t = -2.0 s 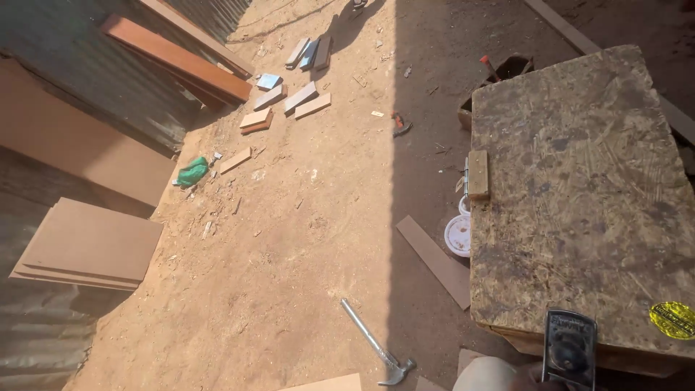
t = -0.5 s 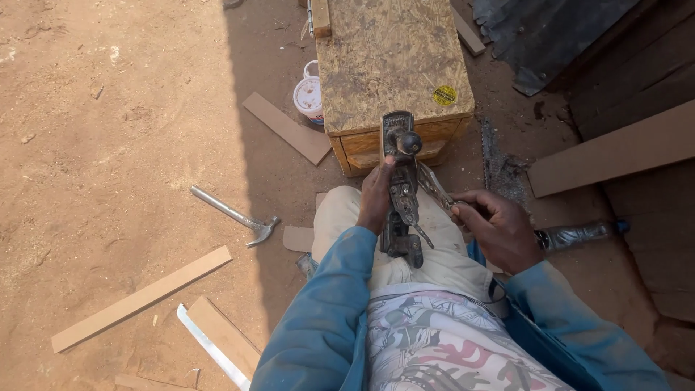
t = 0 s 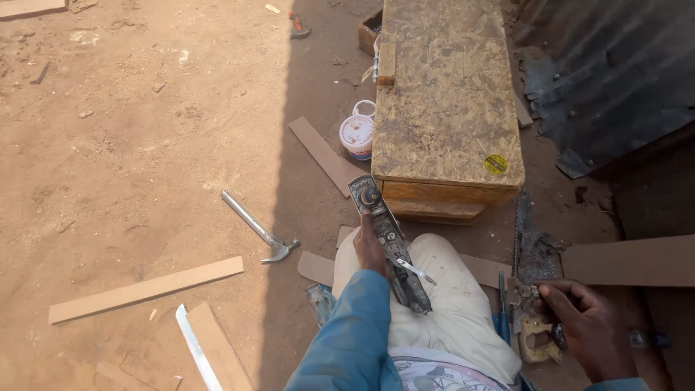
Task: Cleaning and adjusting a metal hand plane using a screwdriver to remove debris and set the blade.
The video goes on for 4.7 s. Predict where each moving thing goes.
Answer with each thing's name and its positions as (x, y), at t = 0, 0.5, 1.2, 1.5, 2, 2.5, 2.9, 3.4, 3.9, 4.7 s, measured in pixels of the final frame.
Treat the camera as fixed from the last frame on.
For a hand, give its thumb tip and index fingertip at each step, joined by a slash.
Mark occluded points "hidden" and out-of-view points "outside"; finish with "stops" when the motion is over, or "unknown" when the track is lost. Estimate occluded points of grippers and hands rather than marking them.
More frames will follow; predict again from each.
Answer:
metal hand plane: (389, 243) (261, 320) (358, 232) (420, 224) (429, 167) (457, 135) (447, 140) (441, 120) (449, 154) (424, 188)
silver lever cap: (523, 292) (473, 139) (444, 191) (444, 191) (444, 191) (444, 191) (444, 191) (444, 191) (444, 191) hidden
flat steel plane blade: hidden hidden hidden hidden hidden hidden (307, 262) (405, 129) (517, 167) (467, 177)
left hand: (363, 213)/(385, 220) (210, 340)/(223, 322) (314, 217)/(342, 207) (336, 223)/(355, 222) (312, 266)/(308, 279) (323, 345)/(313, 353) (297, 257)/(296, 263) (398, 124)/(395, 123) (447, 144)/(443, 154) (388, 152)/(422, 160)
right hand: (547, 291)/(538, 291) (492, 139)/(489, 140) (390, 272)/(390, 234) (448, 251)/(450, 233) (462, 177)/(457, 162) (481, 153)/(498, 155) (470, 157)/(474, 156) (486, 135)/(493, 125) (499, 170)/(501, 172) (448, 184)/(453, 190)

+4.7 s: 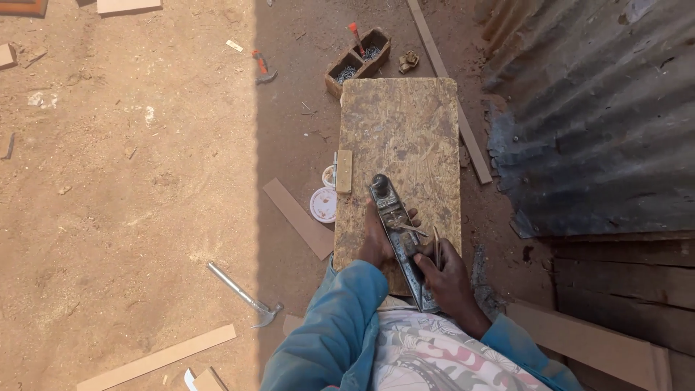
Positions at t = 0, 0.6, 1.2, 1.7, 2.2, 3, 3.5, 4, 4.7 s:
metal hand plane: (401, 239) (398, 219) (411, 208) (421, 187) (415, 190) (410, 186) (411, 190) stops
flat steel plane blade: (437, 247) (421, 233) (442, 208) (432, 186) (434, 195) (422, 203) (423, 207) stops
left hand: (368, 199)/(402, 203) (382, 184)/(376, 198) (398, 171)/(392, 181) (416, 158)/(422, 176) (418, 179)/(413, 188) (419, 171)/(417, 170) (420, 177)/(417, 173) stops
right hand: (419, 254)/(424, 256) (412, 250)/(432, 237) (433, 221)/(448, 199) (430, 196)/(444, 184) (432, 207)/(438, 195) (449, 228)/(443, 239) (431, 222)/(424, 215) (417, 216)/(412, 208) (418, 216)/(414, 210)

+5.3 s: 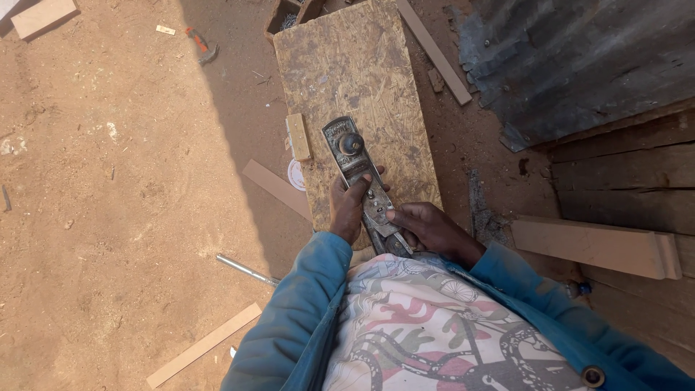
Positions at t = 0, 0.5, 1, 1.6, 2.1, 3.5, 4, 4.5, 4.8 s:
metal hand plane: (366, 187) (370, 186) (368, 183) (366, 183) (366, 183) (365, 185) (360, 183) (346, 204) (350, 243)
flat steel plane blade: (380, 210) (382, 210) (380, 208) (379, 207) (379, 208) (378, 210) (374, 208) (354, 218) (362, 257)
left hand: (368, 177)/(366, 168) (375, 176)/(372, 166) (373, 173)/(369, 163) (369, 173)/(365, 166) (371, 174)/(370, 167) (369, 173)/(367, 167) (365, 173)/(364, 166) (344, 190)/(343, 184) (349, 229)/(351, 224)
right hand: (393, 211)/(400, 231) (392, 218)/(402, 237) (390, 214)/(399, 234) (389, 213)/(399, 235) (389, 207)/(402, 232) (387, 206)/(388, 228) (387, 207)/(386, 226) (402, 215)/(407, 210) (385, 224)/(382, 200)

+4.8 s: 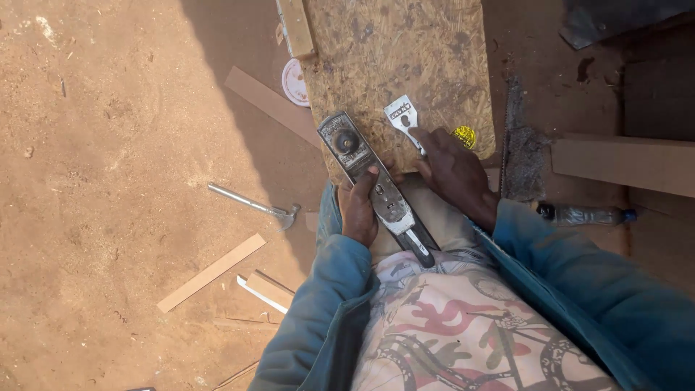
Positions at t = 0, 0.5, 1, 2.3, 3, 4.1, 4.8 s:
metal hand plane: (376, 188) (407, 249) (445, 274) (437, 280) (442, 287) stops
silver lever cap: (406, 121) (482, 239) (515, 366) (451, 345) stops
flat steel plane blade: (391, 205) (420, 266) (456, 285) (444, 303) (449, 313) stops
left hand: (374, 171)/(375, 164) (409, 243)/(410, 223) (448, 268)/(447, 252) (442, 277)/(436, 258) (455, 285)/(446, 264) (444, 286)/(441, 269) (442, 284)/(442, 268)
right hand: (418, 163)/(415, 133) (508, 246)/(501, 233) (546, 375)/(530, 355) (461, 351)/(459, 342) (463, 341)/(460, 341) (460, 347)/(457, 344) (461, 347)/(457, 341)

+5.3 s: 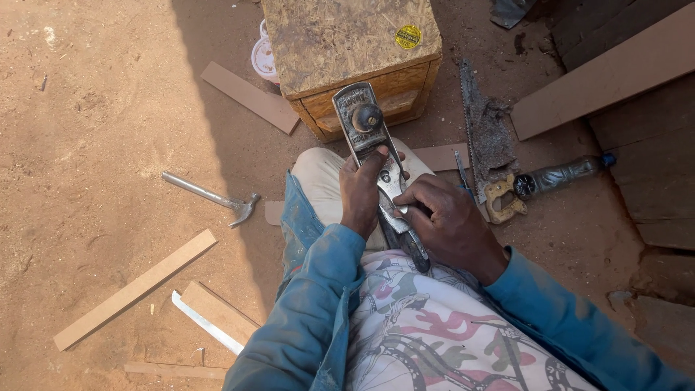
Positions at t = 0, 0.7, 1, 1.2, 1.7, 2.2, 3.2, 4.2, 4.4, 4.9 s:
metal hand plane: (380, 174) (375, 170) (357, 175) (358, 174) (360, 174) (356, 174) (360, 121) (189, 237) (208, 254) (214, 256)
silver lever cap: (391, 185) (386, 176) (364, 181) (366, 180) (368, 179) (362, 181) (348, 151) (198, 255) (218, 269) (221, 270)
flat steel plane blade: (393, 216) (389, 207) (374, 203) (377, 199) (378, 199) (373, 202) hidden hidden hidden hidden
left hand: (383, 150)/(383, 151) (378, 145)/(379, 145) (353, 151)/(356, 151) (354, 149)/(352, 152) (357, 152)/(353, 152) (351, 151)/(350, 152) (362, 124)/(354, 122) (198, 221)/(203, 222) (210, 239)/(215, 239) (217, 240)/(223, 241)
right hand: (404, 206)/(398, 203) (404, 203)/(401, 185) (456, 190)/(451, 178) (471, 184)/(461, 179) (460, 186)/(451, 181) (471, 188)/(462, 182) (460, 190)/(464, 192) (355, 162)/(355, 164) (386, 143)/(389, 147) (366, 148)/(355, 161)

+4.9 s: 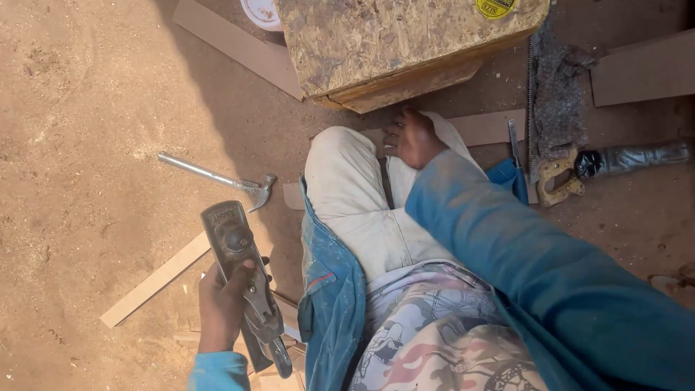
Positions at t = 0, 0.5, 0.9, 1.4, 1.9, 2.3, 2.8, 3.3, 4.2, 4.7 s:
metal hand plane: (248, 285) (270, 270) (296, 248) (403, 156) (404, 163) (393, 171) (395, 172) (400, 176) (406, 164) (408, 167)
silver lever cap: (260, 301) (280, 285) (300, 269) (403, 181) (402, 178) (396, 175) (395, 180) (402, 185) (415, 174) (416, 174)
blue-handled flat screwdriver: (517, 161) (517, 161) (517, 161) (517, 161) (517, 161) (517, 161) (515, 163) (513, 165) (483, 246) (486, 217)
left hand: (247, 267)/(253, 263) (271, 247)/(270, 251) (299, 229)/(297, 230) (423, 137)/(408, 141) (421, 141)/(406, 149) (414, 145)/(406, 150) (412, 152)/(404, 153) (409, 157)/(405, 161) (420, 148)/(407, 147) (422, 149)/(404, 149)
right hand: (406, 108)/(389, 119) (393, 212)/(395, 210) (475, 176)/(465, 163) (605, 165)/(569, 173) (521, 173)/(530, 166) (579, 130)/(529, 126) (514, 181)/(522, 175) (513, 185)/(521, 181) (501, 262)/(488, 237) (502, 221)/(495, 202)

